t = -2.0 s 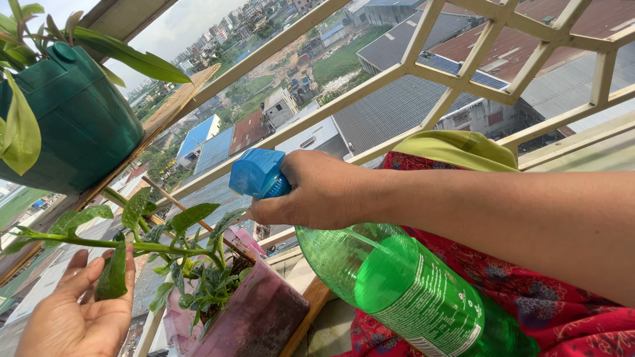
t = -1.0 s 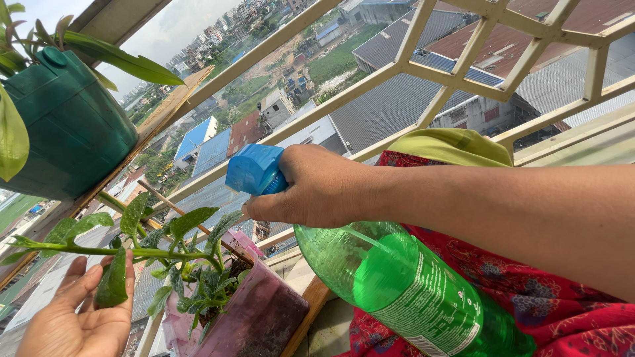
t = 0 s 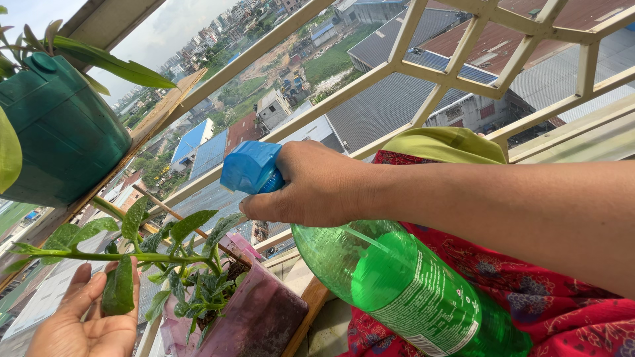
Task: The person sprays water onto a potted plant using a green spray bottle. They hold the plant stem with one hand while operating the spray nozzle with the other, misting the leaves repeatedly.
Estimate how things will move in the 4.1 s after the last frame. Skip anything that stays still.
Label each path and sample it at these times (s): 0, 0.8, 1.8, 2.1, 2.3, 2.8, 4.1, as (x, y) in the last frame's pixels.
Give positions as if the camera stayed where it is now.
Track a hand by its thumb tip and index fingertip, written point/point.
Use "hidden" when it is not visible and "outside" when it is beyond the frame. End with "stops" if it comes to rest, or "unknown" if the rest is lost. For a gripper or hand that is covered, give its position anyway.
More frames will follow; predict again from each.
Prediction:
green spray bottle with blue nozzle: (383, 266) (384, 271) (372, 277) (375, 278) (373, 280) (375, 282) (352, 282)
leafy green plant stem: (137, 257) (146, 259) (168, 235) (177, 241) (179, 243) (172, 255) (114, 272)
left hand: (94, 285)/(83, 272) (115, 286)/(106, 273) (161, 262)/(145, 258) (178, 256)/(156, 253) (190, 245)/(163, 233) (189, 251)/(186, 247) (86, 274)/(90, 282)
right hand: (250, 213)/(297, 214) (249, 216)/(281, 217) (219, 238)/(251, 232) (227, 235)/(275, 234) (226, 238)/(274, 233) (230, 246)/(262, 235) (187, 263)/(230, 256)

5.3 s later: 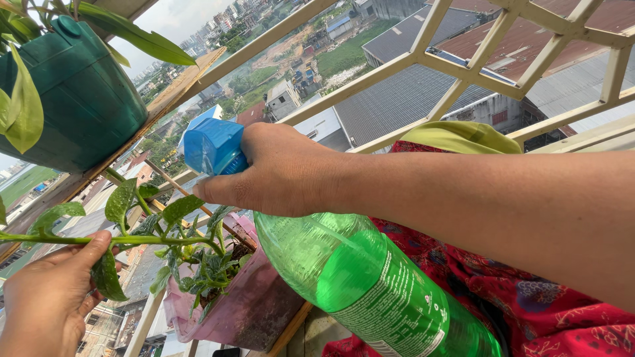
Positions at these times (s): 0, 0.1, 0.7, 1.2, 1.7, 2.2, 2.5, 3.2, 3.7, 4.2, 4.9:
green spray bottle with blue nozzle: (349, 266) (351, 265) (354, 269) (354, 267) (354, 263) (355, 268) (351, 272) (378, 272) (386, 272) (393, 264) (395, 257)
leafy green plant stem: (127, 240) (126, 241) (126, 242) (127, 241) (122, 240) (127, 239) (134, 236) (140, 235) (136, 241) (132, 240) (131, 238)
left hand: (101, 237)/(103, 250) (100, 238)/(101, 251) (103, 240)/(101, 253) (104, 239)/(105, 249) (96, 236)/(97, 248) (103, 234)/(105, 245) (113, 231)/(113, 241) (123, 230)/(123, 238) (116, 237)/(114, 251) (109, 235)/(114, 248) (106, 233)/(111, 246)
right hand: (202, 196)/(249, 199) (204, 193)/(251, 196) (215, 196)/(265, 202) (214, 193)/(260, 196) (218, 186)/(257, 194) (219, 199)/(258, 202) (210, 219)/(245, 212) (238, 239)/(259, 226) (253, 226)/(292, 222) (262, 212)/(297, 215) (270, 201)/(305, 205)

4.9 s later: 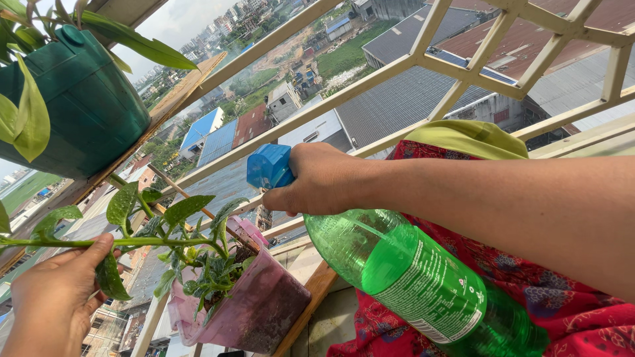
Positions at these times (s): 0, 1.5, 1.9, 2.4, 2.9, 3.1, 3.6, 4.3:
green spray bottle with blue nozzle: (395, 258) (395, 256) (396, 259) (386, 266) (381, 272) (382, 272) (384, 274) (388, 274)
leafy green plant stem: (131, 242) (143, 245) (147, 246) (147, 243) (154, 240) (158, 238) (162, 236) (164, 239)
left hand: (106, 237)/(111, 250) (120, 242)/(120, 250) (125, 242)/(125, 252) (115, 236)/(113, 251) (129, 236)/(127, 247) (139, 237)/(138, 244) (150, 232)/(146, 235) (153, 235)/(149, 239)
right hand: (269, 204)/(304, 207) (263, 199)/(300, 200) (265, 200)/(301, 207) (252, 220)/(286, 214) (239, 233)/(280, 226) (239, 235)/(280, 227) (243, 238)/(293, 233) (251, 236)/(291, 235)

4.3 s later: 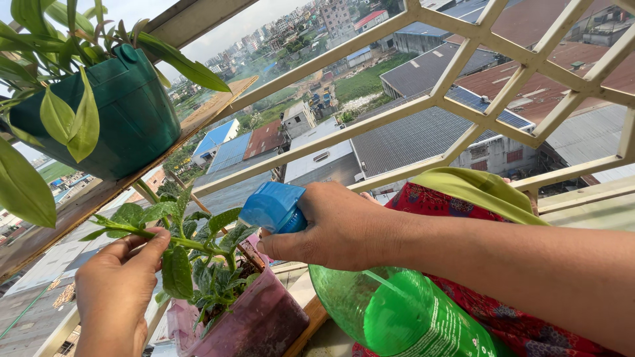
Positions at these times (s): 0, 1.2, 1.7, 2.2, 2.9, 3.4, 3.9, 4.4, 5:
right hand: (264, 249)/(301, 251) (258, 259)/(297, 255) (255, 251)/(290, 250) (257, 256)/(287, 253) (257, 251)/(292, 250) (253, 253)/(293, 257) (260, 253)/(302, 255) (261, 253)/(302, 254) (265, 245)/(308, 242)

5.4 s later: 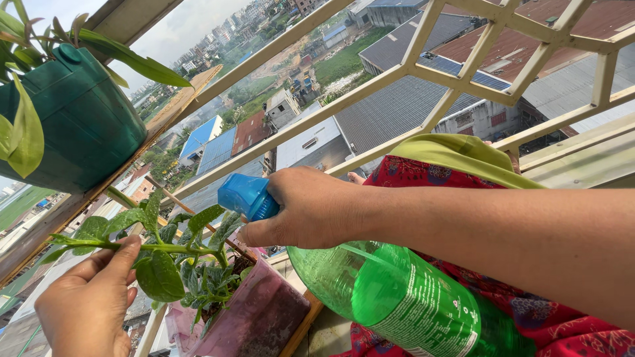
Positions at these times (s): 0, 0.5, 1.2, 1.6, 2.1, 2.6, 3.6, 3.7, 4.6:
leafy green plant stem: (151, 247) (151, 245) (153, 247) (153, 247) (154, 245) (155, 246) (159, 246) (156, 246) (128, 260)
left hand: (134, 243)/(132, 252) (137, 241)/(134, 255) (138, 243)/(134, 257) (139, 242)/(135, 256) (140, 237)/(140, 252) (142, 238)/(143, 254) (147, 240)/(148, 254) (142, 242)/(143, 255) (88, 258)/(89, 270)
right hand: (244, 241)/(278, 227) (237, 243)/(278, 233) (246, 237)/(292, 227) (246, 235)/(294, 226) (245, 233)/(292, 227) (245, 232)/(290, 222) (245, 239)/(294, 231) (244, 240)/(287, 231) (252, 223)/(292, 214)

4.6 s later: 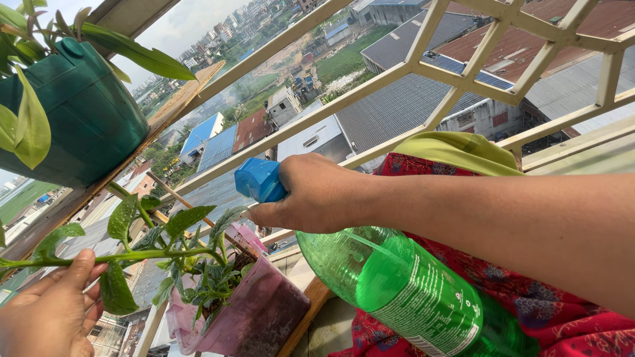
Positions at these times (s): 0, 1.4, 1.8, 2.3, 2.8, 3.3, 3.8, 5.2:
leafy green plant stem: (129, 256) (138, 256) (157, 254) (175, 250) (191, 242) (196, 231) (212, 232) (133, 259)
left hand: (89, 254)/(90, 265) (104, 255)/(109, 269) (138, 249)/(139, 257) (162, 245)/(161, 256) (182, 236)/(176, 237) (210, 234)/(203, 227) (235, 242)/(220, 238) (101, 263)/(90, 263)
right hand: (254, 220)/(295, 212) (245, 223)/(293, 219) (246, 218)/(291, 220) (248, 237)/(281, 232) (244, 238)/(270, 229) (257, 222)/(283, 215) (256, 212)/(279, 209) (270, 201)/(311, 204)

